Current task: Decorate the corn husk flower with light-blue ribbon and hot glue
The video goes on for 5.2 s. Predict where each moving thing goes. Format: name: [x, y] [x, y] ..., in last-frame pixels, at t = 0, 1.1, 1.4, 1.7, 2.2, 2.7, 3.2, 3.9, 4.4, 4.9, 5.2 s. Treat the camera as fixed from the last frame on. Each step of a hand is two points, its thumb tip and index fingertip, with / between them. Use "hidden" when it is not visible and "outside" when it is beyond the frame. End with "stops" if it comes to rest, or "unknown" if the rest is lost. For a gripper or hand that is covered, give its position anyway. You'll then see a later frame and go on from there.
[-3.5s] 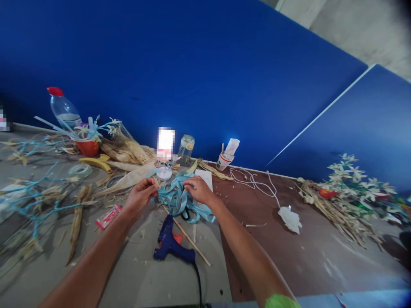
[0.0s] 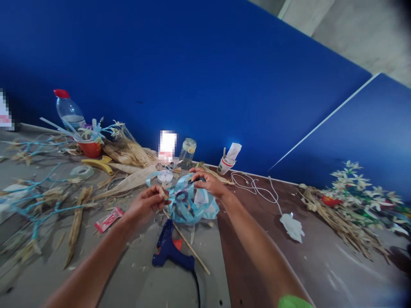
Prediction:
light-blue ribbon: [190, 201] [184, 208] [183, 209] [185, 204] [182, 205] [188, 204] stops
black-handled scissors: [188, 184] [165, 181] [159, 180] [151, 175] [150, 175] [147, 174] [163, 184] [175, 182] [177, 187] [162, 194] [161, 194]
corn husk flower on a thin stem: [162, 192] [158, 188] [153, 186] [152, 184] [150, 183] [148, 183] [158, 189] [158, 187] [155, 186] [152, 185] [152, 185]
left hand: [164, 195]/[162, 196] [163, 193]/[161, 195] [156, 188]/[153, 189] [152, 184]/[150, 184] [150, 183]/[147, 183] [149, 182]/[145, 183] [157, 191]/[154, 190] [158, 188]/[155, 189] [154, 184]/[151, 185] stops

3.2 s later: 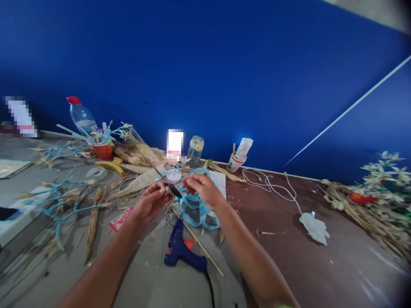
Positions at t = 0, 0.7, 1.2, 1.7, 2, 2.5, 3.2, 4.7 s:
black-handled scissors: [170, 185] [181, 182] [184, 187] [169, 194] [169, 194] [169, 195] [180, 187] [209, 197]
corn husk flower on a thin stem: [166, 189] [166, 187] [163, 186] [160, 185] [160, 185] [160, 185] [161, 185] [174, 186]
left hand: [165, 191]/[162, 190] [166, 187]/[164, 189] [162, 184]/[159, 185] [160, 184]/[158, 183] [161, 183]/[159, 184] [161, 184]/[159, 184] [160, 183]/[158, 184] [176, 193]/[173, 191]
right hand: [186, 181]/[182, 181] [180, 196]/[174, 181] [176, 198]/[175, 187] [169, 208]/[167, 197] [169, 207]/[168, 197] [171, 205]/[167, 195] [177, 196]/[176, 188] [176, 187]/[176, 190]

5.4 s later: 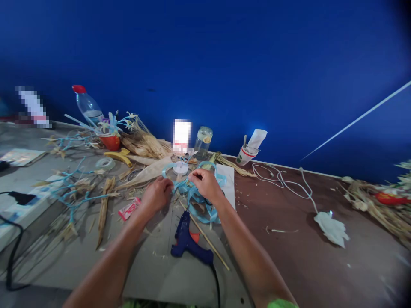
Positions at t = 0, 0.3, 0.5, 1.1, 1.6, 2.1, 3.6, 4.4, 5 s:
light-blue ribbon: [200, 199] [200, 199] [200, 199] [199, 199] [209, 188] [209, 188] [209, 188] [201, 200] [210, 190]
corn husk flower on a thin stem: [176, 184] [178, 187] [179, 185] [172, 180] [170, 178] [172, 180] [177, 181] [172, 179] [168, 174]
left hand: [172, 188]/[173, 189] [180, 194]/[178, 195] [180, 190]/[179, 193] [175, 181]/[175, 182] [172, 178]/[171, 178] [173, 179]/[171, 180] [179, 183]/[177, 183] [171, 180]/[171, 185] [167, 175]/[165, 175]
right hand: [189, 176]/[190, 180] [188, 178]/[189, 182] [190, 176]/[190, 180] [191, 184]/[191, 186] [179, 190]/[170, 183] [175, 188]/[171, 188] [181, 186]/[178, 189] [191, 178]/[194, 181] [199, 171]/[198, 161]

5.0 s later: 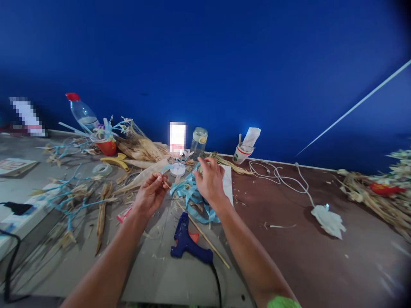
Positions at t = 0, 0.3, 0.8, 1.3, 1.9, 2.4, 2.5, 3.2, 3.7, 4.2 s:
light-blue ribbon: [196, 198] [196, 198] [196, 198] [204, 191] [203, 191] [204, 191] [204, 191] [204, 191] [203, 192] [202, 198]
corn husk flower on a thin stem: [165, 176] [166, 180] [173, 180] [178, 183] stops
left hand: [163, 177]/[161, 177] [165, 179]/[164, 178] [169, 181]/[167, 182] [181, 189]/[178, 184] [179, 191]/[178, 192] [178, 192]/[174, 194] [177, 191]/[174, 194] [177, 190]/[173, 193] [178, 186]/[170, 188] [182, 191]/[174, 193]
right hand: [196, 172]/[194, 162] [173, 189]/[164, 185] [180, 178]/[182, 187] [184, 176]/[186, 187] [184, 175]/[186, 186] [181, 178]/[183, 186] [180, 179]/[184, 186] [177, 186]/[184, 195] [178, 179]/[182, 199] [180, 188]/[179, 190]

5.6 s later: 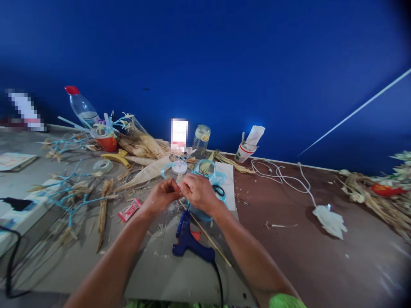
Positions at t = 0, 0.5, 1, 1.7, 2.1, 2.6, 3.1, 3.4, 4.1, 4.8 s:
corn husk flower on a thin stem: [179, 186] [180, 180] [180, 184] [179, 183] [181, 181] [180, 179] [181, 181] [179, 179] [172, 179] [171, 178]
left hand: [186, 193]/[176, 193] [178, 182]/[180, 182] [180, 183]/[188, 192] [177, 181]/[186, 192] [185, 186]/[182, 190] [180, 184]/[178, 188] [182, 185]/[180, 187] [180, 184]/[180, 185] [175, 178]/[174, 180] [174, 178]/[173, 180]
right hand: [179, 184]/[185, 192] [182, 178]/[192, 189] [181, 180]/[189, 191] [180, 181]/[187, 192] [181, 178]/[192, 189] [184, 182]/[180, 177] [183, 179]/[186, 186] [186, 174]/[188, 182] [193, 181]/[190, 180] [191, 180]/[185, 179]

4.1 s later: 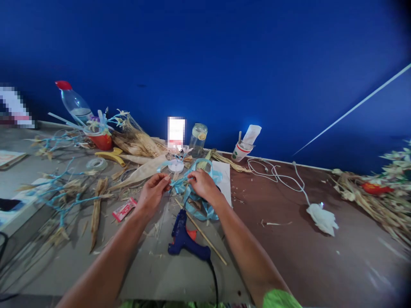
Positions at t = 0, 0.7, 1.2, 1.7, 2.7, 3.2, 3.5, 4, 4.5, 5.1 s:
left hand: [171, 177]/[170, 179] [170, 177]/[169, 179] [170, 177]/[169, 179] [169, 177]/[169, 180] [172, 179]/[172, 182] [175, 180]/[174, 183] [178, 182]/[177, 186] [177, 182]/[177, 186] [177, 184]/[177, 187] [175, 182]/[175, 184]
right hand: [190, 180]/[187, 179] [188, 180]/[182, 178] [188, 185]/[183, 187] [188, 179]/[185, 178] [188, 171]/[188, 173] [185, 174]/[185, 175] [183, 173]/[183, 173] [181, 173]/[181, 173] [183, 172]/[183, 172] [180, 174]/[179, 174]

